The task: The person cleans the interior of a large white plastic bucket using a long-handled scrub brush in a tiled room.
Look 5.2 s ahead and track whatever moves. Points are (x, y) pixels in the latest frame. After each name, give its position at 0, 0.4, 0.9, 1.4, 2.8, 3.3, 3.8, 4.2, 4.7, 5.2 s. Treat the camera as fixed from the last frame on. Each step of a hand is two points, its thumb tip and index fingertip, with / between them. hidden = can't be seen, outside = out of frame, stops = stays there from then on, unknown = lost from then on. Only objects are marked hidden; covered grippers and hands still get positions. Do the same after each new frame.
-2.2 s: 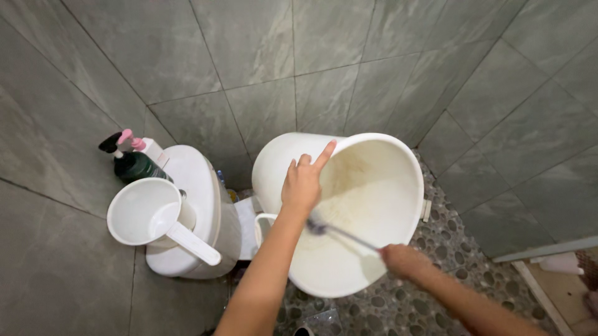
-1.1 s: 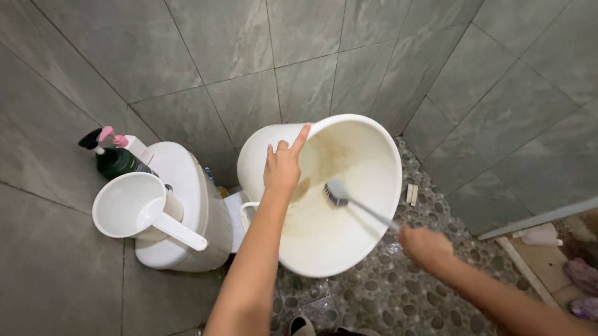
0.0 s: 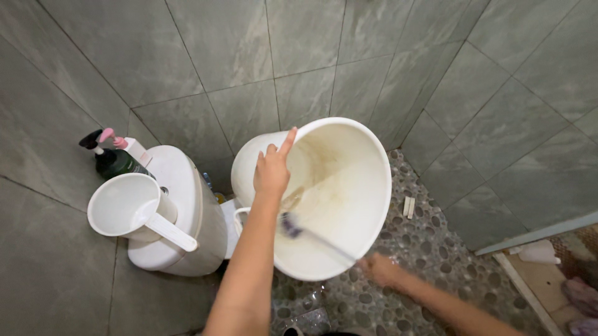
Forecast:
gray long-handled scrub brush: (324, 243) (340, 232) (318, 239) (307, 244) (313, 228) (295, 230) (319, 222) (330, 202) (299, 230) (292, 235)
left hand: (276, 165)/(294, 130) (272, 172)/(287, 131) (268, 170)/(286, 132) (269, 170)/(288, 133) (262, 169)/(277, 129) (261, 165)/(276, 125) (261, 167)/(275, 125) (258, 165)/(270, 123) (262, 166)/(277, 127) (266, 168)/(285, 131)
right hand: (360, 259)/(367, 265) (363, 246)/(369, 252) (350, 264)/(355, 268) (335, 261)/(341, 275) (343, 239)/(341, 239) (325, 244)/(325, 250) (338, 236)/(338, 238) (352, 218)/(358, 230) (321, 238)/(322, 245) (310, 243)/(312, 261)

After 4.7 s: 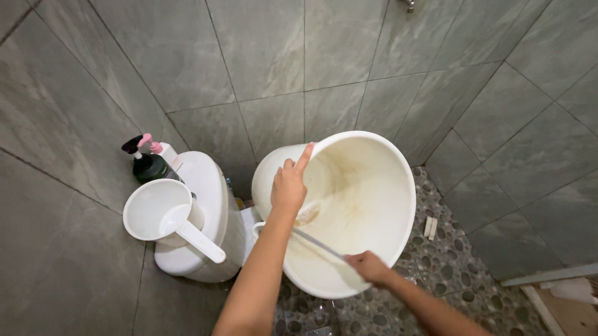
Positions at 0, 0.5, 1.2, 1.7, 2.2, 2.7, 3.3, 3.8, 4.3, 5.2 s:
large white plastic bucket: (339, 211) (340, 216) (337, 214) (336, 210) (337, 205) (338, 206) (350, 189) (359, 189) (339, 207) (337, 220)
gray long-handled scrub brush: (322, 246) (315, 251) (314, 242) (317, 236) (323, 240) (321, 250) (308, 231) (316, 221) (350, 243) (309, 253)
left hand: (293, 182)/(311, 144) (297, 184)/(319, 149) (288, 190)/(306, 153) (286, 184)/(306, 147) (292, 173)/(313, 138) (293, 170)/(314, 136) (324, 180)/(316, 141) (314, 197)/(303, 206) (301, 163)/(291, 162) (297, 177)/(321, 148)
right hand: (345, 257)/(345, 264) (334, 262)/(334, 280) (329, 248)/(331, 258) (337, 252)/(338, 257) (348, 256)/(345, 253) (340, 283)/(346, 264) (308, 260)/(313, 239) (308, 245)/(319, 228) (375, 266)/(382, 261) (334, 270)/(341, 281)

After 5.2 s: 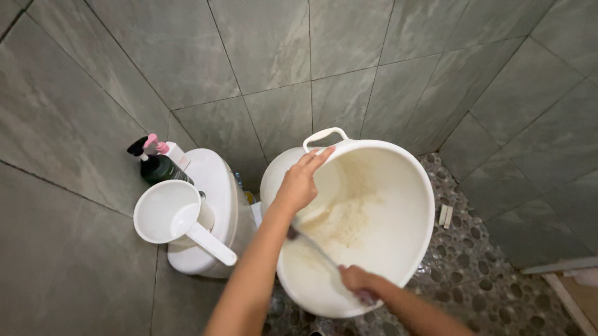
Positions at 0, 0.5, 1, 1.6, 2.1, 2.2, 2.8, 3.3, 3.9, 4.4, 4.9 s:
large white plastic bucket: (350, 223) (353, 218) (352, 216) (353, 220) (355, 223) (356, 225) (355, 227) (360, 221) (364, 226) stops
gray long-handled scrub brush: (320, 251) (328, 254) (324, 249) (365, 242) (336, 261) (332, 269) (376, 250) (373, 263) (345, 272) (376, 257) (398, 236)
left hand: (306, 177)/(332, 147) (314, 182)/(338, 147) (309, 185)/(334, 148) (307, 192)/(330, 152) (308, 194)/(332, 154) (307, 195)/(333, 156) (309, 194)/(334, 155) (315, 191)/(339, 152) (320, 191)/(346, 154) (328, 188)/(354, 152) (324, 189)/(349, 150)
right hand: (346, 269)/(353, 279) (350, 265)/(361, 273) (350, 261)/(363, 273) (388, 271)/(395, 271) (360, 284)/(366, 286) (358, 289)/(362, 293) (402, 280)/(420, 289) (405, 288)/(412, 299) (392, 297)/(391, 307) (421, 286)/(420, 283) (446, 285)/(434, 273)

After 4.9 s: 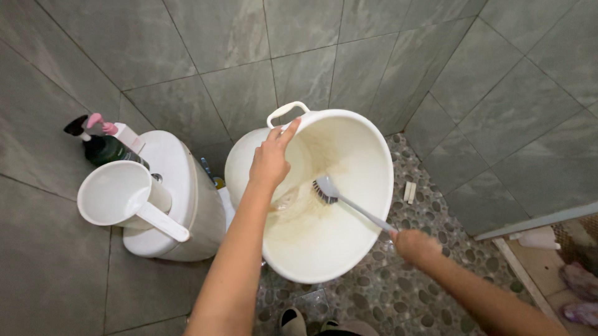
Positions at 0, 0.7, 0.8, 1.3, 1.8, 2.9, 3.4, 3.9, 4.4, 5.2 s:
large white plastic bucket: (317, 192) (318, 194) (316, 197) (317, 193) (315, 190) (306, 189) (307, 186) (306, 182) (308, 185) (312, 188)
gray long-handled scrub brush: (359, 209) (318, 239) (345, 219) (349, 206) (320, 225) (296, 226) (294, 222) (311, 206) (328, 190) (340, 198)
left hand: (276, 162)/(298, 121) (275, 163)/(298, 123) (275, 163)/(298, 123) (274, 164)/(294, 122) (271, 160)/(289, 118) (265, 159)/(284, 118) (269, 160)/(292, 120) (272, 157)/(291, 115) (273, 157)/(293, 116) (280, 157)/(301, 119)
right hand: (401, 252)/(392, 241) (353, 257)/(363, 260) (377, 241)/(389, 244) (376, 225)/(384, 234) (345, 239)/(344, 232) (312, 236)/(313, 238) (312, 225)/(318, 233) (332, 216)/(330, 215) (346, 214)/(351, 216) (363, 222)/(362, 220)

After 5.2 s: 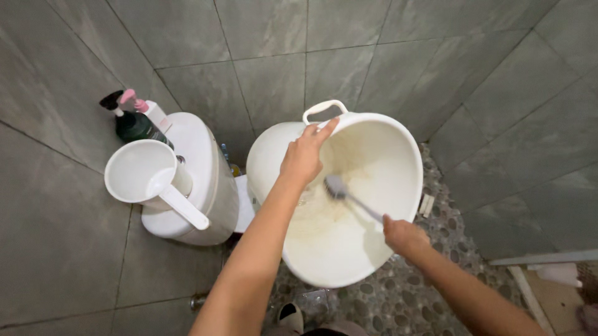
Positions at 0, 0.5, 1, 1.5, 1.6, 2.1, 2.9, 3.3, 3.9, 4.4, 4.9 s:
large white plastic bucket: (340, 193) (345, 196) (347, 200) (348, 201) (349, 200) (349, 202) (351, 201) (352, 204) (350, 206) stops
gray long-handled scrub brush: (361, 203) (356, 206) (333, 232) (325, 249) (340, 238) (363, 233) (339, 253) (335, 253) (371, 241) (376, 236) (393, 212)
left hand: (310, 156)/(337, 120) (314, 161)/(341, 122) (319, 163)/(346, 123) (317, 163)/(344, 124) (319, 162)/(349, 125) (329, 157)/(361, 125) (334, 157)/(359, 124) (328, 156)/(354, 122) (334, 160)/(363, 128) (332, 161)/(359, 128) (324, 154)/(352, 125)
right hand: (382, 231)/(380, 229) (375, 236)/(377, 236) (355, 247)/(356, 250) (359, 269)/(359, 277) (376, 264)/(373, 263) (396, 259)/(397, 253) (375, 285)/(376, 275) (377, 295)/(368, 279) (399, 274)/(395, 265) (401, 272)/(403, 287) (423, 243)/(423, 275)

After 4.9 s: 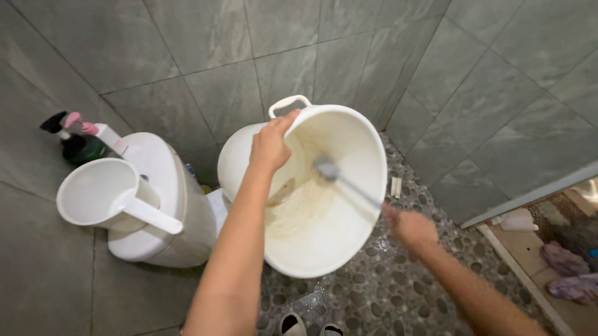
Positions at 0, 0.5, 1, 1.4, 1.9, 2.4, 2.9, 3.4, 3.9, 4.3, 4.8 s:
large white plastic bucket: (309, 188) (307, 189) (310, 185) (307, 177) (301, 184) (297, 194) (321, 206) (292, 181) (290, 192) (293, 196) (287, 202)
gray long-handled scrub brush: (355, 189) (354, 189) (297, 236) (288, 237) (284, 249) (313, 231) (294, 242) (324, 220) (319, 227) (317, 223) (325, 210)
left hand: (278, 144)/(296, 111) (280, 145)/(299, 113) (304, 136)/(318, 109) (308, 132)/(307, 98) (245, 163)/(243, 131) (237, 162)/(237, 117) (269, 160)/(272, 126) (254, 144)/(263, 120) (259, 154)/(282, 121) (249, 143)/(270, 112) (244, 150)/(264, 112)
right hand: (387, 209)/(394, 239) (381, 214)/(383, 219) (303, 270)/(308, 243) (291, 264)/(289, 242) (243, 236)/(266, 225) (335, 249)/(327, 241) (323, 265)/(317, 255) (352, 251)/(345, 231) (352, 256)/(345, 237) (354, 245)/(347, 227) (352, 228)/(367, 240)

